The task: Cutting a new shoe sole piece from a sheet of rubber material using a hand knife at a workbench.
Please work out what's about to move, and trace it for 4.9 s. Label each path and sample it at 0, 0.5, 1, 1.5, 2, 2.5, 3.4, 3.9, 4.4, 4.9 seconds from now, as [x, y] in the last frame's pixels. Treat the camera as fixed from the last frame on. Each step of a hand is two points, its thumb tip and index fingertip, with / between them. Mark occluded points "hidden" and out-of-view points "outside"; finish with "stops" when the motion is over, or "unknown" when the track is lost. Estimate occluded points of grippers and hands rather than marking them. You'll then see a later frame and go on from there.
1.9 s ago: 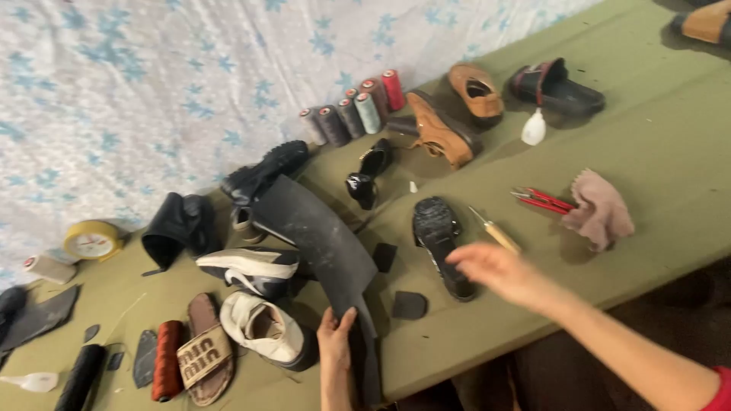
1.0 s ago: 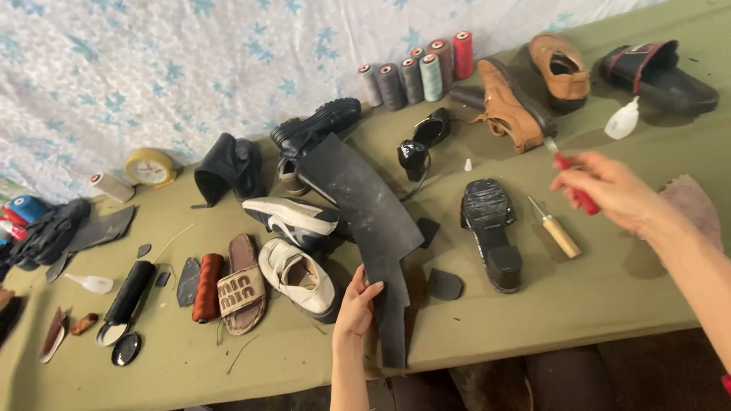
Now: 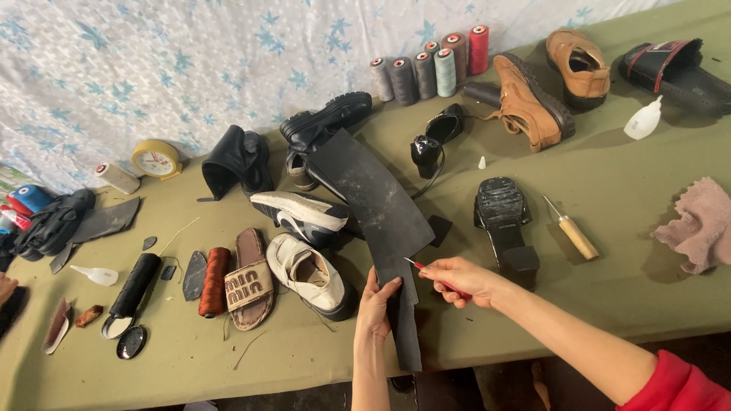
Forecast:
black rubber sheet: [389, 225] [397, 227] [402, 226] [409, 224] stops
left hand: [399, 280]/[387, 259] [412, 276]/[396, 256] [418, 267]/[416, 260] [419, 257]/[420, 253] [423, 257]/[423, 255] [426, 258]/[422, 255] [431, 256]/[426, 259] [430, 257]/[426, 261] [426, 251]/[418, 262] [427, 251]/[424, 263]
right hand: [421, 271]/[421, 278] [425, 262]/[425, 271] [430, 254]/[444, 278] [439, 254]/[429, 263] [443, 252]/[449, 277] [440, 251]/[440, 271] [437, 252]/[437, 268] [440, 252]/[443, 277] [437, 253]/[443, 278] [435, 255]/[436, 278]

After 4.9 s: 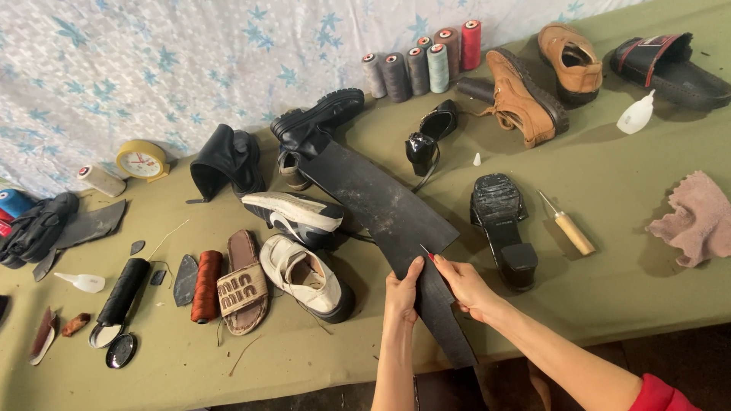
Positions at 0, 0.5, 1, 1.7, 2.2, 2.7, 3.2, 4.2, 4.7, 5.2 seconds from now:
left hand: [425, 252]/[422, 263] [420, 260]/[407, 268] [428, 248]/[419, 261] [426, 251]/[421, 260] [426, 250]/[422, 262] [423, 254]/[420, 264] [421, 250]/[415, 259] [422, 248]/[416, 260] [422, 249]/[417, 260] [411, 247]/[408, 258]

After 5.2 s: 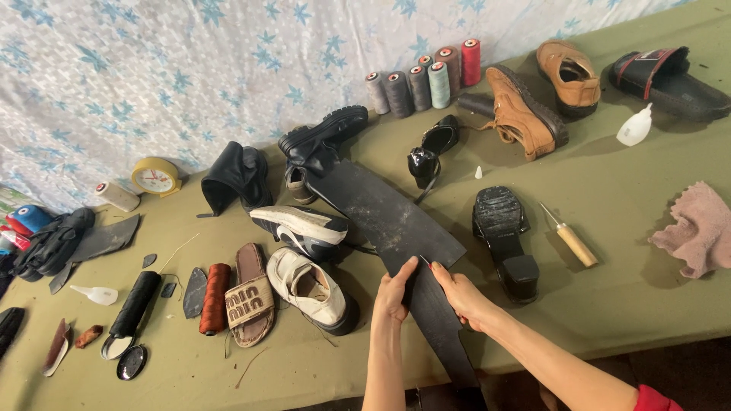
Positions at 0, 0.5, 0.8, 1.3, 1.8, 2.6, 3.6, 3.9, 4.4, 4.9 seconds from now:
red-handled snips: [442, 283] [442, 285] [444, 285] [444, 287] [442, 286] [446, 288] [444, 290] [444, 291] [449, 286] [474, 301]
left hand: [413, 260]/[410, 271] [426, 262]/[421, 270] [425, 261]/[420, 270] [425, 261]/[420, 268] [428, 264]/[423, 271] [422, 267]/[416, 274] [422, 263]/[416, 269] [420, 265]/[414, 271] [409, 258]/[406, 265] [384, 242]/[382, 241]
right hand: [434, 266]/[438, 288] [428, 260]/[439, 280] [436, 269]/[442, 293] [435, 268]/[440, 296] [427, 266]/[436, 291] [421, 257]/[427, 279] [412, 255]/[432, 283] [425, 265]/[441, 283] [440, 260]/[453, 298] [469, 291]/[448, 306]

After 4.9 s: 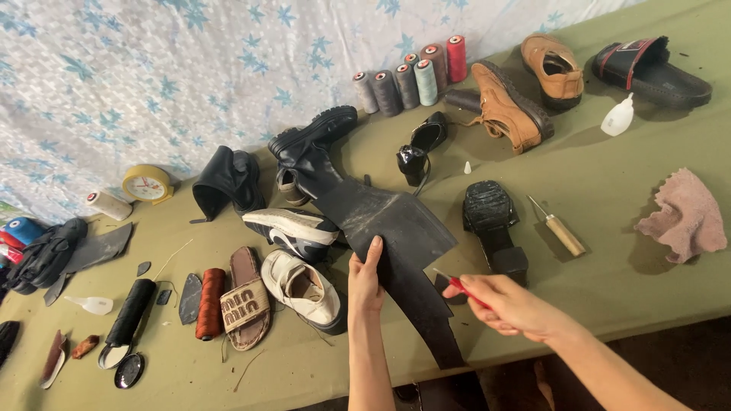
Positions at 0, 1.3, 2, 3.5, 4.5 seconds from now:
black rubber sheet: [400, 245] [410, 243] [413, 246] stops
red-handled snips: [468, 293] [457, 284] [453, 289] [453, 290] [447, 284]
left hand: [377, 238]/[376, 237] [405, 250]/[405, 248] [404, 260]/[380, 278] [412, 264]/[413, 263] [416, 265]/[417, 258]
right hand: [463, 283]/[444, 299] [443, 260]/[439, 288] [438, 268]/[446, 298] [437, 271]/[458, 297] [439, 269]/[452, 295]

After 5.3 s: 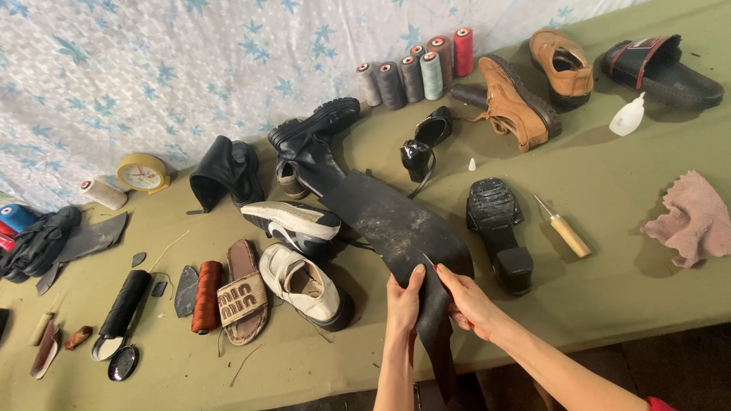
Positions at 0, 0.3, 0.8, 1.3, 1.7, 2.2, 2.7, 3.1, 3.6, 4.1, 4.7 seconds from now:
right hand: [436, 267]/[444, 294] [438, 265]/[453, 291] [440, 263]/[446, 291] [435, 267]/[430, 282] [437, 261]/[436, 271] [436, 262]/[436, 271] [437, 264]/[440, 274] [441, 266]/[437, 268] [442, 267]/[440, 268] [440, 265]/[423, 291] [438, 266]/[440, 273]

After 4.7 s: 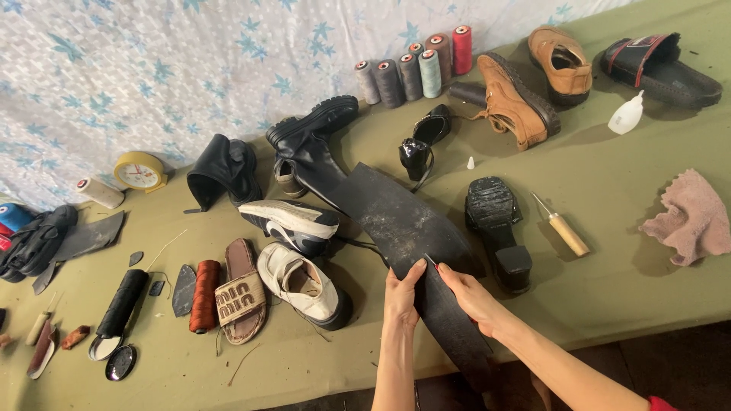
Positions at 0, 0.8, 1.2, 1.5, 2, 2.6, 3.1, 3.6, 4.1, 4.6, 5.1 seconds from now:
red-handled snips: [449, 284] [447, 282] [444, 282] [445, 283] [512, 231] [477, 230] [481, 251] [466, 292] [465, 292] [468, 295] [463, 286]
left hand: [427, 259]/[416, 254] [425, 261]/[418, 253] [425, 263]/[418, 256] [424, 264]/[418, 256] [391, 238]/[386, 240] [387, 242]/[379, 234] [411, 253]/[407, 241] [413, 253]/[399, 244] [409, 254]/[403, 251] [402, 263]/[401, 267] [424, 262]/[421, 263]
right hand: [437, 264]/[438, 271] [439, 265]/[439, 270] [437, 265]/[434, 267] [436, 266]/[436, 270] [493, 242]/[497, 243] [461, 244]/[462, 235] [475, 263]/[483, 259] [449, 267]/[449, 294] [447, 273]/[450, 296] [450, 278]/[452, 304] [449, 264]/[449, 290]

